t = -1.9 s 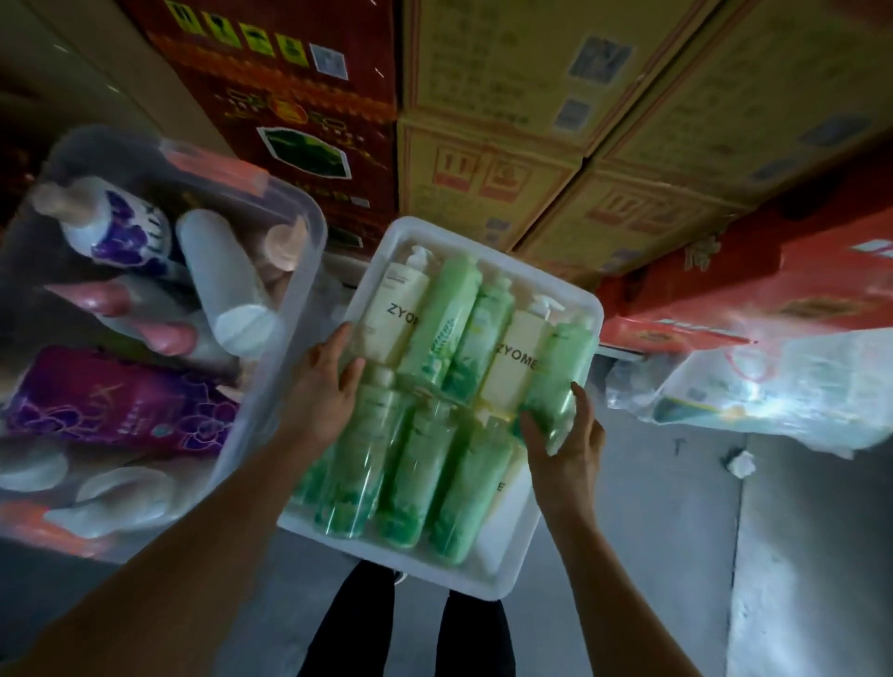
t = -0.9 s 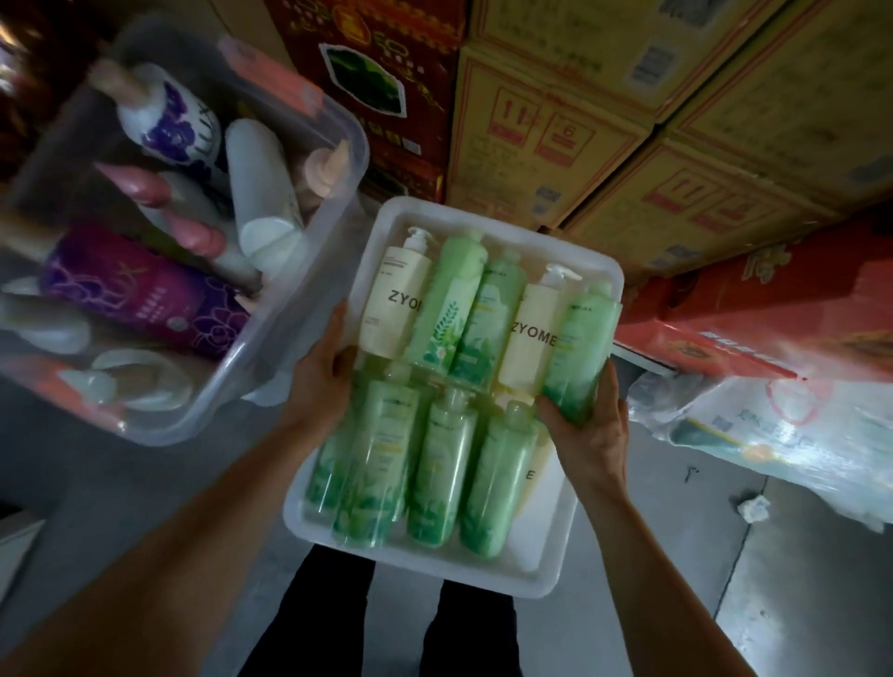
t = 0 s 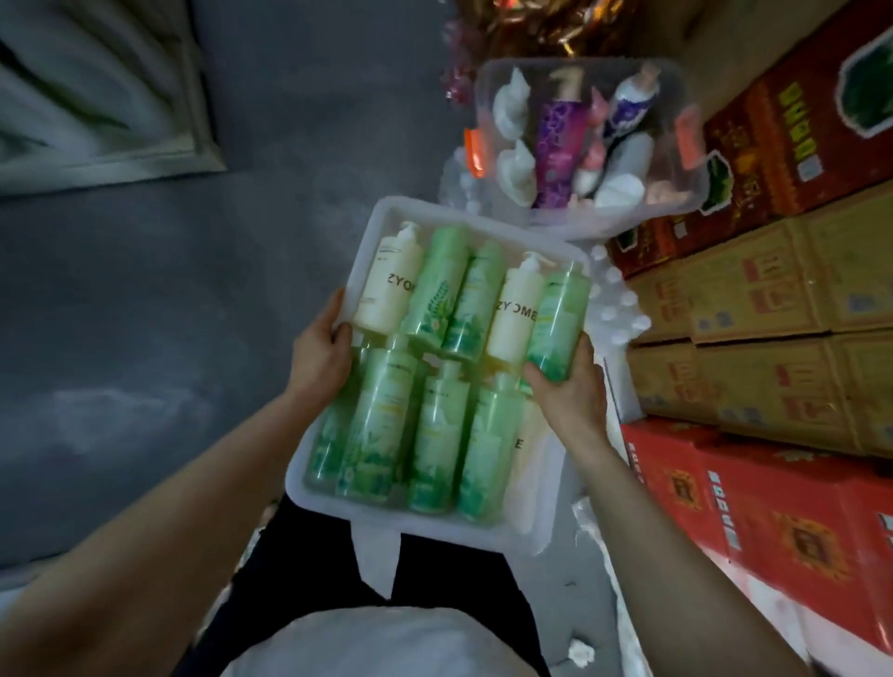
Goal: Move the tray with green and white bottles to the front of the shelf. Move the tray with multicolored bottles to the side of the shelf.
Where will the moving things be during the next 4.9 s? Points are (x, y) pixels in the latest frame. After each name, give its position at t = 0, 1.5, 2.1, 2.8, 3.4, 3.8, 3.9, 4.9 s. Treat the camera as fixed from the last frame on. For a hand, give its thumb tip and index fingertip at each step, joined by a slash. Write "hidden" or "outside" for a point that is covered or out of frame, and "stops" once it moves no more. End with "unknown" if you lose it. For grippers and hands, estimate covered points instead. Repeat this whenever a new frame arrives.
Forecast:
white tray of green and white bottles: (441, 374) outside outside outside outside outside outside outside
left hand: (343, 324)/(336, 287) outside outside unknown
right hand: (520, 365)/(560, 332) outside outside unknown

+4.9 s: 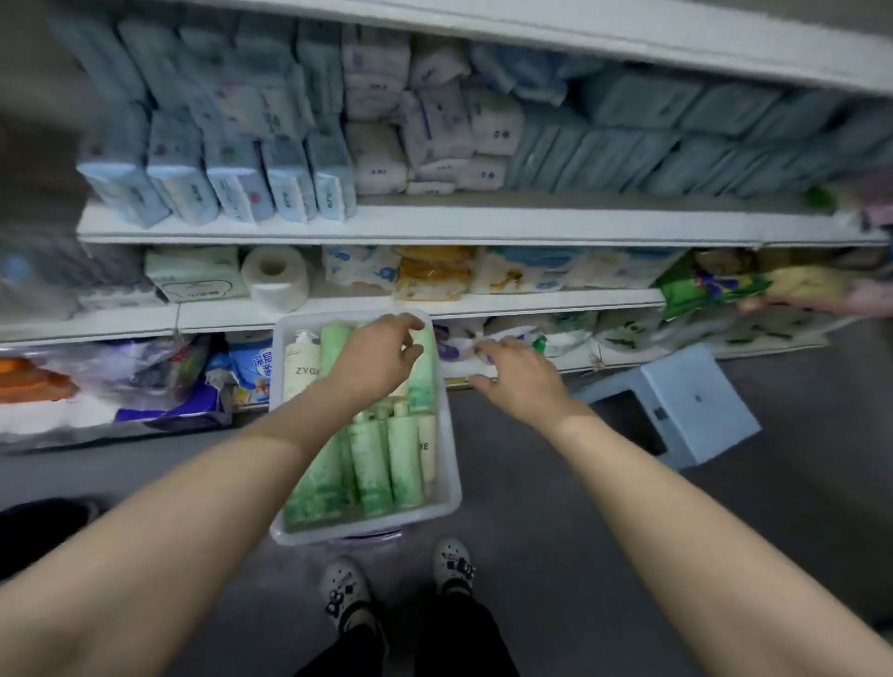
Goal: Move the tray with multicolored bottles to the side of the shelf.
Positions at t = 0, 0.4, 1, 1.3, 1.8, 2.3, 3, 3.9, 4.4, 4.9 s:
left hand: (418, 344)/(420, 325) (680, 334)/(683, 318) outside outside outside outside outside outside outside outside
right hand: (475, 375)/(478, 345) (717, 374)/(723, 331) outside outside outside outside outside outside outside outside

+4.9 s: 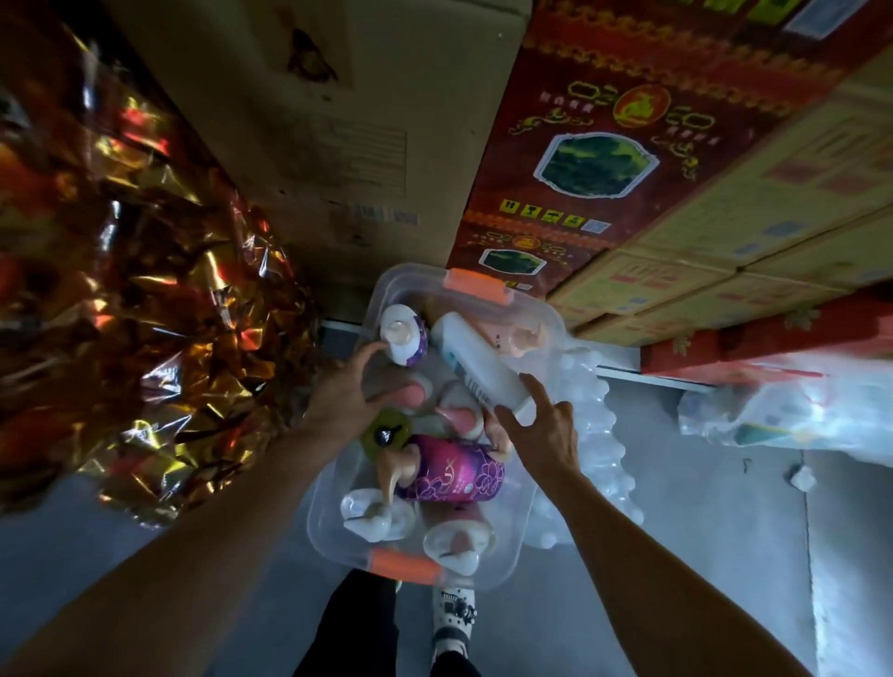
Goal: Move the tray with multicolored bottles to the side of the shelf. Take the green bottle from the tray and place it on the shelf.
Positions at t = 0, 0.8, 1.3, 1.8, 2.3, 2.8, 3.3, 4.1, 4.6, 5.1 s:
clear bin of multicolored bottles with orange latches: (437, 423) (466, 638) outside outside outside outside outside outside outside outside
left hand: (417, 394)/(387, 348) outside outside unknown
right hand: (497, 407)/(523, 373) (513, 637)/(492, 559) outside outside unknown

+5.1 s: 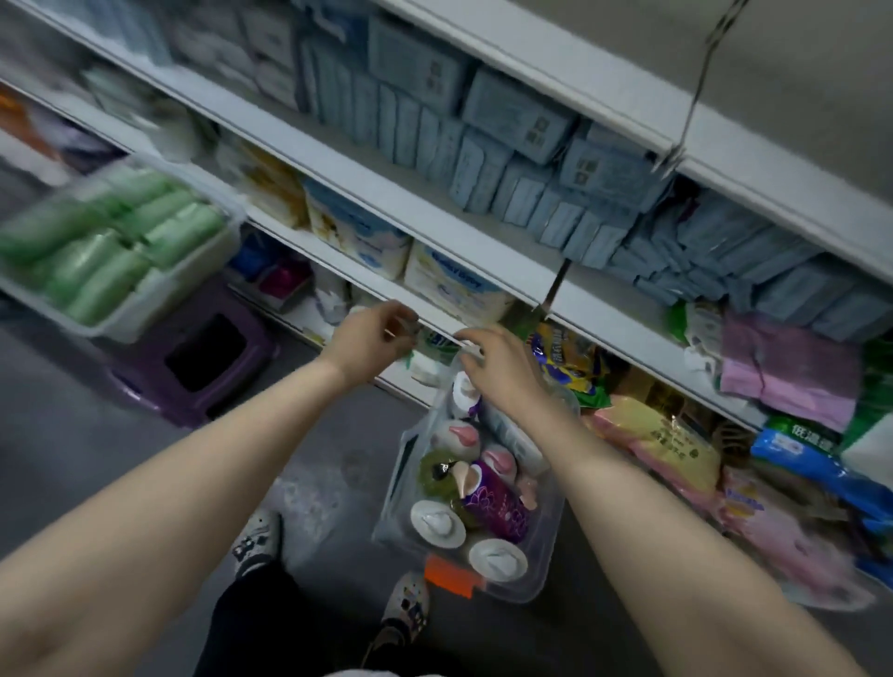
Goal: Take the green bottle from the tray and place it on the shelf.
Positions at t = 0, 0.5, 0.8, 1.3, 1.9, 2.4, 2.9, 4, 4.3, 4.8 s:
green bottle with leaf label: (119, 193) (119, 193) (119, 193) (119, 193) (119, 193) (123, 174) (41, 102) outside outside outside
left hand: (410, 339)/(415, 320) (93, 207)/(104, 185) outside (15, 126)/(26, 114) (98, 198)/(107, 179) (106, 179)/(115, 194) (3, 120)/(40, 117) outside outside outside
right hand: (465, 355)/(457, 336) (180, 208)/(182, 196) (71, 151)/(80, 145) (87, 125)/(99, 128) (141, 188)/(155, 186) (130, 183)/(149, 196) (53, 82)/(66, 105) outside outside outside

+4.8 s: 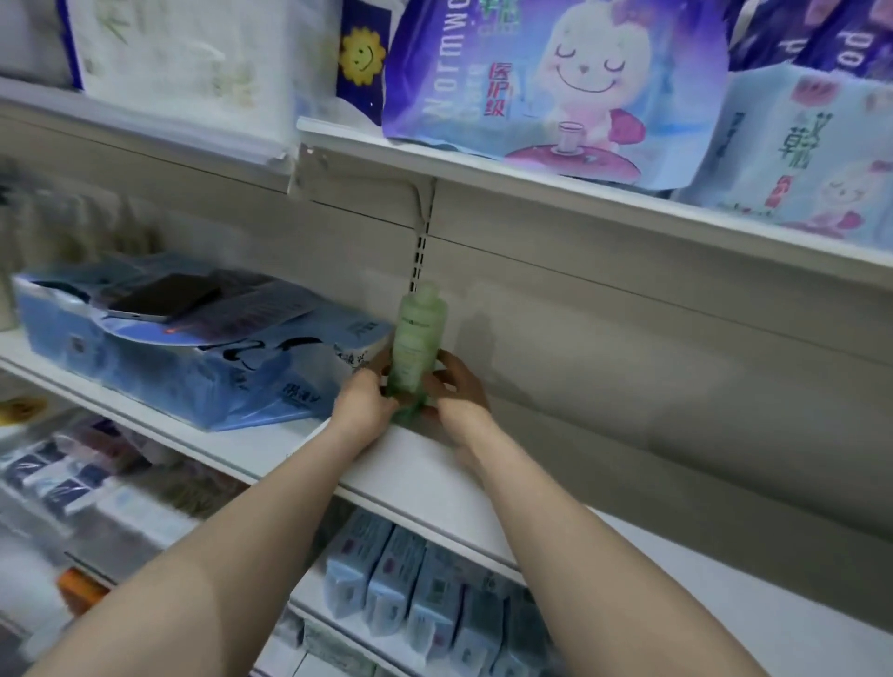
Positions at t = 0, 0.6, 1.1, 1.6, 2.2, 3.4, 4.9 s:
green bottle with leaf label: (414, 349) (420, 331) stops
green bottle: outside outside outside outside outside outside (404, 467)
left hand: (414, 400)/(392, 361) (411, 381)/(406, 356) (426, 429)/(423, 386) (457, 673)/(472, 630) outside outside (417, 535)/(390, 469)
right hand: (414, 372)/(421, 357) (426, 387)/(422, 364) (457, 430)/(459, 401) (510, 668)/(507, 626) outside outside (416, 489)/(425, 458)

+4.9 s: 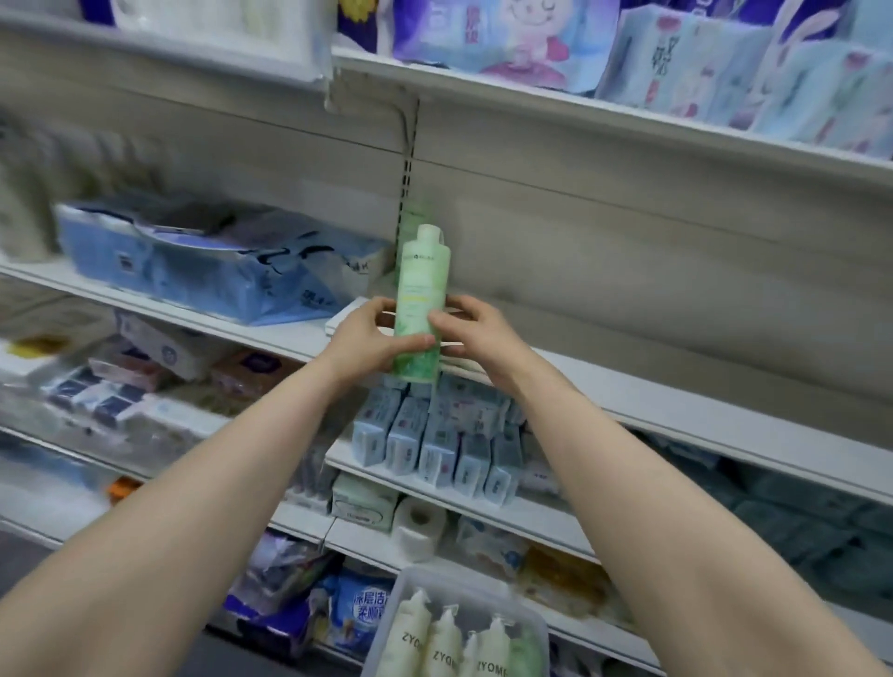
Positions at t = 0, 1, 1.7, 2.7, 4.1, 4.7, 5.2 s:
green bottle: (420, 304) (427, 258) stops
green bottle: (525, 653) (525, 653) (525, 653) (525, 653) (524, 676) (494, 624) (443, 531)
left hand: (433, 341)/(409, 313) (427, 291)/(412, 255) (433, 315)/(416, 279) (514, 619)/(510, 588) outside/(501, 671) (498, 655)/(482, 609) (451, 556)/(426, 485)
right hand: (429, 316)/(432, 305) (427, 282)/(434, 273) (454, 317)/(457, 301) (540, 605)/(539, 587) (514, 669)/outside (491, 614)/(493, 618) (462, 577)/(447, 548)

